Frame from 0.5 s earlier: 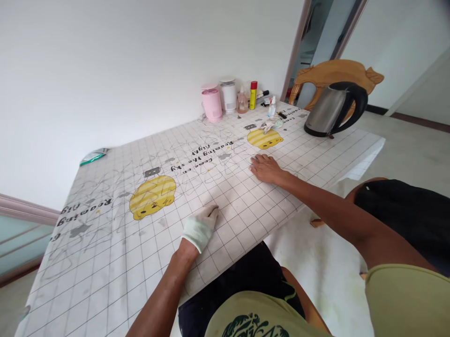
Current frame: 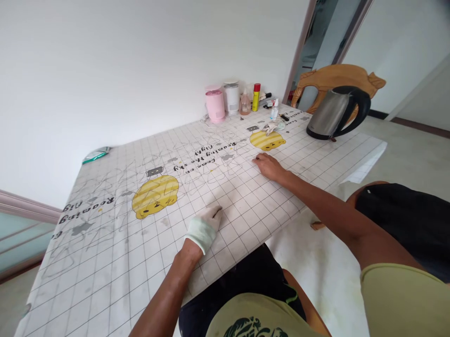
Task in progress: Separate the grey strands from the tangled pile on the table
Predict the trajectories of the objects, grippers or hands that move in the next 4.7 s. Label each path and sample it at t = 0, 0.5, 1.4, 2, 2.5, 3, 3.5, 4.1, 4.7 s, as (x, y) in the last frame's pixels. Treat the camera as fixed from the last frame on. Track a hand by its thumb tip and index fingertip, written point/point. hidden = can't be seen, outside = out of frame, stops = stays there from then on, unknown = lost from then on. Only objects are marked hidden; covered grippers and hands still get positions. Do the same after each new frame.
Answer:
thin grey strand: hidden hidden hidden (301, 172) (292, 168) (226, 174) (188, 191) (197, 185) (194, 195)
left hand: (219, 211)/(223, 209) (219, 211)/(222, 209) (218, 210)/(221, 208) (218, 210)/(221, 208) (219, 210)/(222, 208) (209, 184)/(212, 181) (176, 188)/(182, 187) (159, 187)/(167, 183) (184, 198)/(191, 196)
right hand: (259, 164)/(252, 164) (264, 160)/(257, 164) (261, 158)/(253, 154) (301, 171)/(303, 170) (292, 168)/(291, 169) (230, 176)/(229, 177) (193, 192)/(194, 194) (201, 184)/(200, 188) (196, 196)/(199, 197)

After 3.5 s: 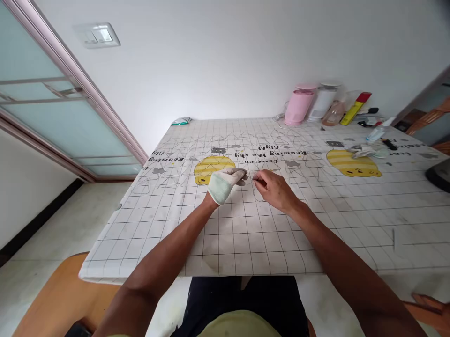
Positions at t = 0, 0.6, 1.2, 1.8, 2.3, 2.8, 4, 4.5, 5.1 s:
thin grey strand: (250, 179) (262, 177) (254, 184) (255, 187) (256, 184) (260, 182) (259, 181) (260, 179) (255, 184)
left hand: (242, 171)/(246, 172) (228, 164)/(233, 163) (243, 184)/(249, 185) (235, 171)/(241, 172) unknown
right hand: (255, 182)/(255, 184) (267, 177)/(263, 181) (258, 187)/(258, 189) (258, 187)/(259, 191) (263, 185)/(262, 190) (265, 181)/(264, 184) (262, 178)/(264, 181) (264, 174)/(265, 177) (258, 185)/(257, 181)

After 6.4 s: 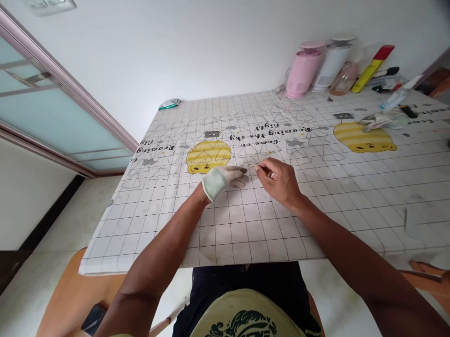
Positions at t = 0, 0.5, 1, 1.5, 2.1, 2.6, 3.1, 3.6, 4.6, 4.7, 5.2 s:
left hand: (244, 173)/(248, 172) (243, 169)/(248, 169) (241, 165)/(237, 148) (250, 176)/(245, 181) (242, 168)/(247, 162) (229, 169)/(240, 171) (233, 164)/(235, 162) (245, 168)/(248, 169) (237, 168)/(239, 162) (239, 170)/(238, 158) (240, 173)/(237, 179)
right hand: (259, 167)/(262, 176) (254, 174)/(256, 177) (258, 165)/(260, 167) (254, 168)/(253, 171) (255, 170)/(249, 166) (257, 178)/(247, 174) (262, 176)/(251, 172) (263, 165)/(255, 161) (261, 167)/(254, 163) (263, 165)/(255, 161) (258, 169)/(251, 165)

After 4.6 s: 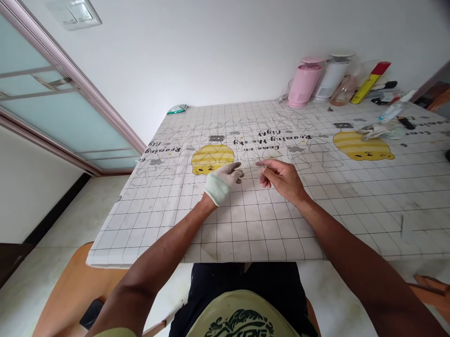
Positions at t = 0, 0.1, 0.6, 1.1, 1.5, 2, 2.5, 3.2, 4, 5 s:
thin grey strand: (254, 165) (256, 164) (251, 169) (252, 172) (253, 173) (250, 171) (247, 183) (248, 165) (248, 170) (247, 170)
left hand: (240, 170)/(242, 165) (241, 172)/(241, 160) (242, 175)/(239, 180) (241, 183)/(239, 192) (241, 186)/(240, 192) (231, 166)/(234, 162) (246, 177)/(248, 184) (240, 171)/(242, 167) (241, 172)/(243, 170) (242, 175)/(246, 175)
right hand: (262, 169)/(255, 165) (264, 168)/(257, 164) (260, 171)/(253, 168) (261, 172)/(253, 169) (258, 173)/(253, 173) (257, 172)/(252, 178) (249, 187)/(246, 194) (258, 175)/(251, 165) (255, 176)/(248, 172) (255, 174)/(249, 172)

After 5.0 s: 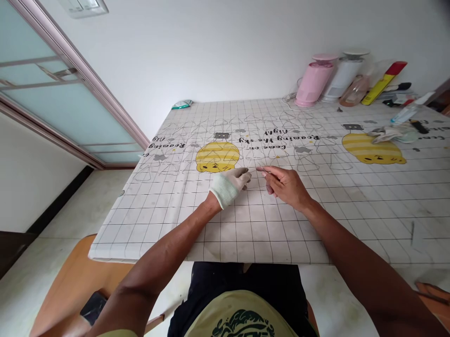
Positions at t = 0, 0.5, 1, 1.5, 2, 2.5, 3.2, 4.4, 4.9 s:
thin grey strand: (254, 168) (259, 168) (264, 162) (272, 161) (255, 171) (258, 168) (255, 178) (258, 180) (253, 174)
left hand: (249, 173)/(252, 174) (248, 174)/(252, 176) (244, 172)/(248, 176) (245, 175)/(250, 179) (235, 173)/(239, 180) (240, 168)/(244, 169) (256, 179)/(257, 184) (261, 184)/(261, 193) (243, 173)/(249, 170)
right hand: (262, 173)/(255, 171) (266, 169)/(259, 167) (273, 165)/(267, 161) (283, 156)/(273, 163) (261, 172)/(259, 175) (263, 169)/(261, 172) (259, 178)/(255, 178) (259, 180)/(258, 182) (260, 179)/(254, 178)

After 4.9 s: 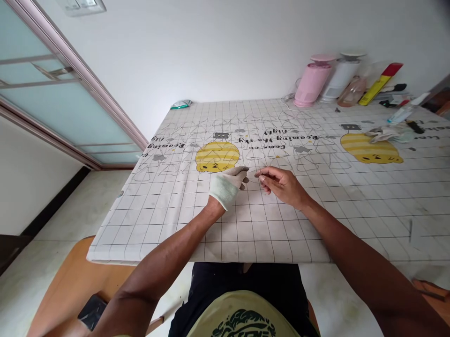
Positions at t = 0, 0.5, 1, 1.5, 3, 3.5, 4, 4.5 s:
thin grey strand: (254, 173) (252, 172) (255, 168) (252, 181) (254, 175) (267, 167) (255, 179) (261, 171)
left hand: (244, 172)/(250, 170) (246, 170)/(249, 176) (234, 161)/(237, 168) (234, 163)/(237, 172) (242, 174)/(247, 173) (225, 155)/(227, 156) (241, 169)/(243, 159) (248, 172)/(253, 168)
right hand: (261, 178)/(255, 178) (261, 177)/(255, 178) (267, 172)/(260, 170) (260, 185)/(254, 187) (259, 176)/(257, 178) (268, 165)/(267, 174) (259, 177)/(259, 186) (265, 172)/(261, 177)

